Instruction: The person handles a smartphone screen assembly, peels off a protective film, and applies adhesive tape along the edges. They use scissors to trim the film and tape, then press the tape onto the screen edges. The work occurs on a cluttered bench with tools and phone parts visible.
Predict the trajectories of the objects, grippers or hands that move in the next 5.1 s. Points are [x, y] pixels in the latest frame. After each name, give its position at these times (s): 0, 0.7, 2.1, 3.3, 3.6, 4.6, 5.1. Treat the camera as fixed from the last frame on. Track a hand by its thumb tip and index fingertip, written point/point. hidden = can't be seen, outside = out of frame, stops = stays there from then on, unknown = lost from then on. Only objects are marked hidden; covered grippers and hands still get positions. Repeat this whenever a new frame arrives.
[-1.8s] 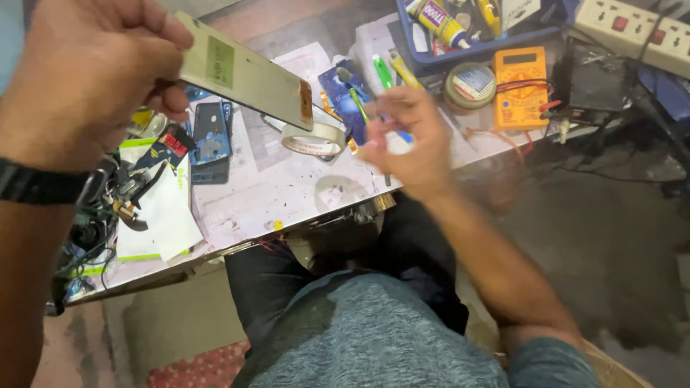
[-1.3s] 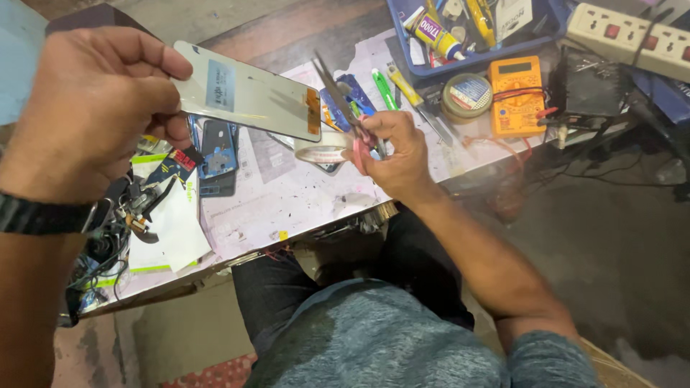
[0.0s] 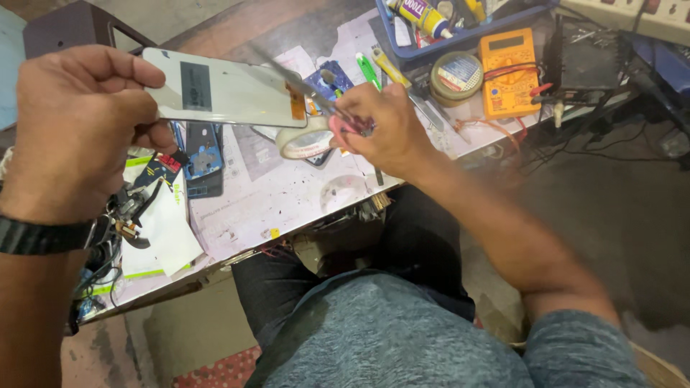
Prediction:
phone screen assembly: [224, 92] [204, 88] [267, 36] [281, 176] [280, 185] [255, 193] [263, 195]
pink-handled scissors: [321, 102] [318, 208] [361, 127] [402, 103] stops
roll of clear tape: [306, 138] [294, 133] [343, 97] [378, 61] stops
left hand: [149, 98]/[154, 83] [130, 93]/[131, 77] [194, 24]/[202, 14] [228, 198]/[234, 175] [232, 203]/[241, 180] [208, 232]/[202, 213] [227, 246]/[218, 228]
right hand: [333, 126]/[343, 107] [351, 216]/[313, 242] [382, 137]/[351, 152] [294, 202]/[273, 131] [289, 218]/[278, 167] [352, 192]/[341, 189] [340, 182]/[346, 187]

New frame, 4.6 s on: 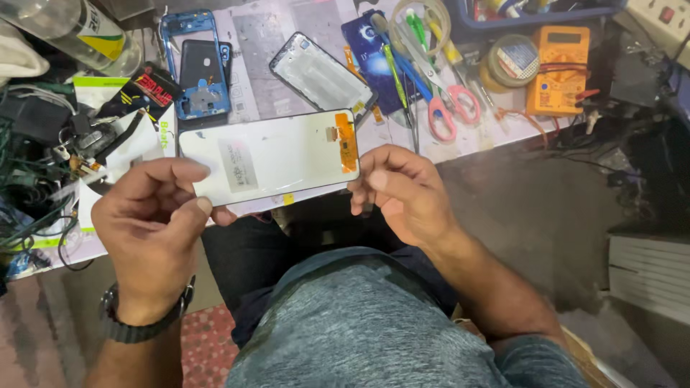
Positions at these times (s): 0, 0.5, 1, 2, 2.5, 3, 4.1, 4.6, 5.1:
phone screen assembly: [270, 157] [276, 160] [279, 158] [288, 149] [302, 152] [298, 148] [293, 139] [291, 136] [287, 137]
thin clear tape strip: hidden [306, 185] [307, 180] [306, 190] [323, 205] [303, 229] [351, 179] hidden hidden
left hand: [204, 196]/[200, 171] [227, 215]/[220, 194] [235, 211]/[227, 187] [241, 198]/[231, 168] [250, 194]/[244, 167] [245, 192]/[241, 165] [240, 179]/[242, 151] [235, 175]/[236, 149] [229, 175]/[230, 151]
right hand: [379, 176]/[365, 170] [361, 161]/[365, 167] [356, 158]/[361, 167] [352, 180]/[359, 186] [324, 226]/[332, 225] [309, 260]/[318, 256] [384, 187]/[387, 187] [382, 159]/[387, 163] [375, 156]/[379, 160]

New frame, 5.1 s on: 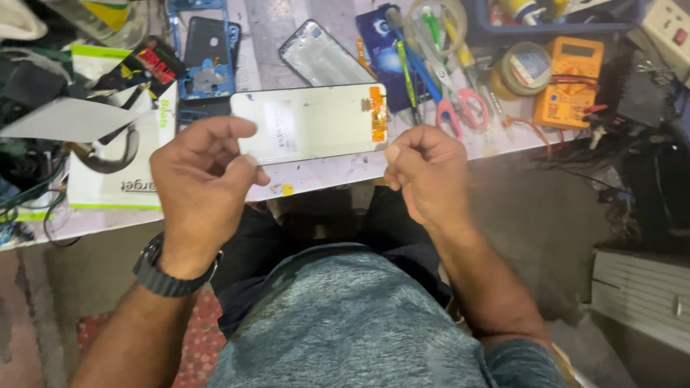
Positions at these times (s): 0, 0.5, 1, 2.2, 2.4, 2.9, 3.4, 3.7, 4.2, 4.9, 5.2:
left hand: [248, 156]/[251, 132] [246, 160]/[252, 134] [247, 161]/[252, 138] [248, 162]/[251, 138] [249, 163]/[252, 139] [249, 163]/[255, 138] [248, 165]/[253, 141] [251, 164]/[250, 140] [248, 164]/[249, 139] [250, 164]/[251, 141] [256, 167]/[258, 143]
right hand: [392, 150]/[397, 154] [389, 149]/[394, 154] [389, 149]/[391, 153] [391, 150]/[395, 156] [391, 149]/[395, 155] [391, 146]/[396, 151] [389, 144]/[398, 151] [389, 143]/[400, 149] [387, 141]/[397, 147] [388, 138]/[404, 142] [378, 139]/[390, 111]

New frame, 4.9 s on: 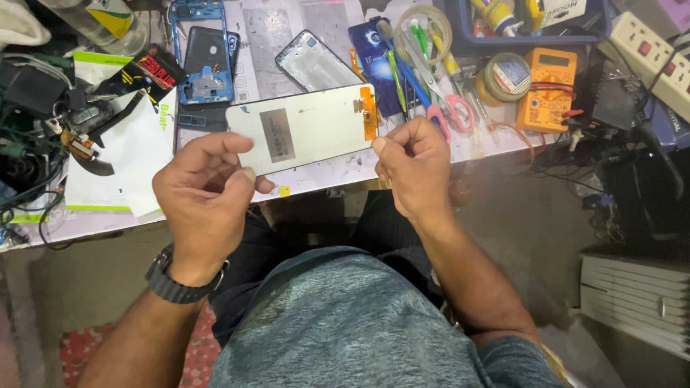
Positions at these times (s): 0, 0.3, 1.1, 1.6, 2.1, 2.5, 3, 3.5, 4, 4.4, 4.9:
phone screen assembly: [302, 128] [309, 133] [319, 133] [323, 132] [323, 130] [317, 130] [319, 132] [311, 136] [333, 156] [327, 197] [330, 224]
left hand: [246, 167]/[247, 144] [251, 170]/[254, 147] [289, 168]/[266, 149] [295, 162]/[263, 128] [295, 164]/[275, 137] [290, 165]/[269, 140] [283, 163]/[268, 136] [265, 162]/[260, 142] [261, 159]/[277, 136] [290, 190]/[284, 163] [298, 203]/[302, 197]
right hand: [378, 143]/[394, 146] [369, 143]/[380, 117] [356, 148]/[380, 103] [328, 164]/[398, 86] [328, 156]/[408, 88] [350, 141]/[381, 92] [377, 133]/[367, 109] [370, 162]/[386, 107] [375, 159]/[380, 149] [369, 192]/[375, 177] [406, 236]/[376, 220]

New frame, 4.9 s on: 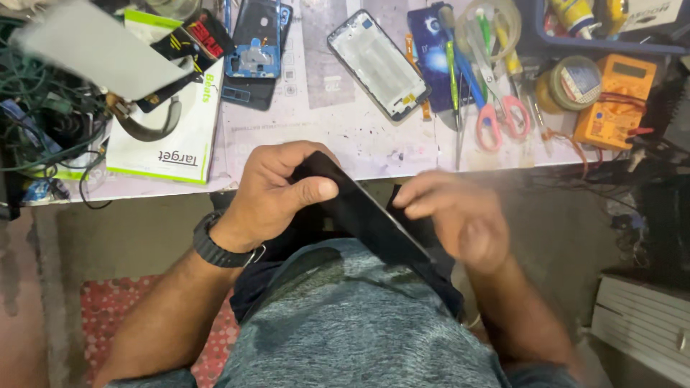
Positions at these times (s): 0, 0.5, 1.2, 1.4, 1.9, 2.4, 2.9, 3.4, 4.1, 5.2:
phone screen assembly: [364, 213] [373, 217] [367, 217] [365, 219] [365, 221] [365, 212] [360, 208] [354, 201] [341, 181] [325, 169]
left hand: [333, 188]/[336, 181] [359, 197]/[350, 197] [357, 196]/[346, 194] [356, 198]/[348, 196] [355, 196]/[349, 195] [349, 186]/[343, 182] [347, 181]/[343, 179] [341, 174]/[336, 169] [332, 157]/[326, 151] [306, 140]/[296, 138]
right hand: [451, 237]/[414, 215] [380, 176]/[369, 182] [374, 169]/[364, 174] [373, 165]/[365, 171] [367, 159]/[363, 167] [370, 163]/[362, 169] [369, 170]/[364, 174] [373, 179]/[370, 184] [376, 192]/[378, 199] [377, 200]/[389, 210]

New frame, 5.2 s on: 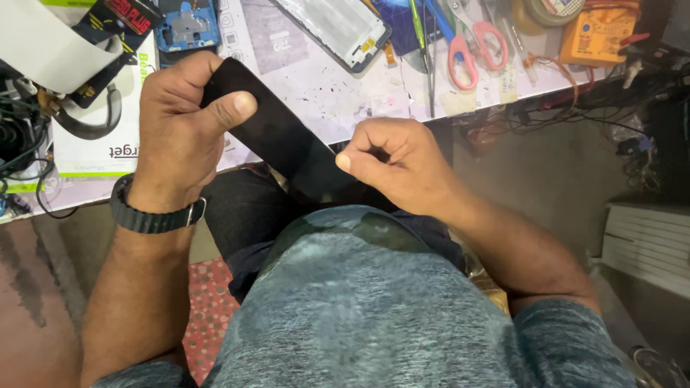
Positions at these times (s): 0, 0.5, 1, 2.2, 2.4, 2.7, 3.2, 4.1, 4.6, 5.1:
phone screen assembly: [282, 135] [277, 131] [276, 127] [297, 162] [309, 167] [315, 166] [300, 145] [295, 132] [293, 126] [280, 115]
left hand: [251, 104]/[243, 104] [243, 103]/[239, 97] [243, 99]/[239, 94] [281, 134]/[270, 132] [294, 141]/[284, 135] [304, 143]/[291, 136] [276, 118]/[262, 119] [253, 96]/[247, 84] [254, 91]/[243, 85] [300, 129]/[292, 103]
right hand: [347, 161]/[363, 170] [349, 157]/[353, 166] [350, 164]/[358, 171] [336, 159]/[345, 162] [332, 148]/[340, 154] [310, 119]/[320, 127] [321, 135]/[338, 139] [356, 154]/[367, 162] [360, 153]/[372, 159] [352, 151]/[366, 155]

